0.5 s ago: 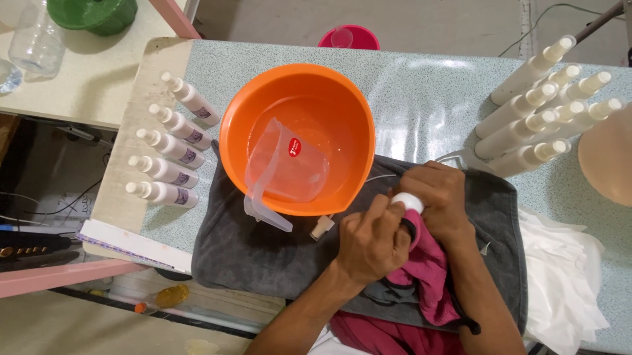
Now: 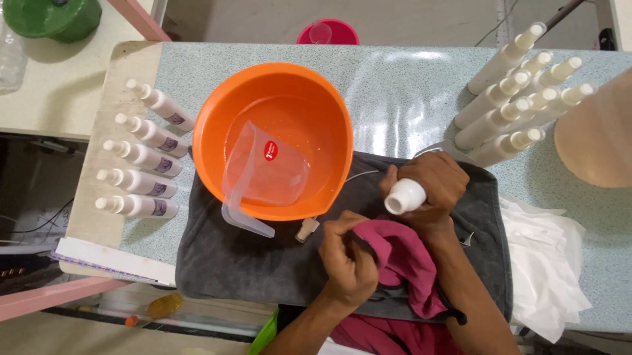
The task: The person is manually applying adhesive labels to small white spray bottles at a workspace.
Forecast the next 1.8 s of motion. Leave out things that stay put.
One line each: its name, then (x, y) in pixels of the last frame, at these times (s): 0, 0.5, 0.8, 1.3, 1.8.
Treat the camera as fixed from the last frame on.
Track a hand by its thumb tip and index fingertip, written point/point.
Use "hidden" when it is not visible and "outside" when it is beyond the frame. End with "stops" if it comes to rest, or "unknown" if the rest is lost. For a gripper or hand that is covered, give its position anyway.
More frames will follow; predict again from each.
uncapped white plastic bottle: (408, 195) (404, 189) (409, 195) (403, 207) (420, 175)
left hand: (361, 230)/(364, 228) (380, 226)/(380, 219) (384, 224)/(380, 225) (383, 220)/(380, 224) (381, 227)/(386, 217)
right hand: (392, 163)/(400, 183) (370, 197)/(385, 201) (398, 211)/(390, 206) (441, 177)/(377, 207) (437, 162)/(409, 162)

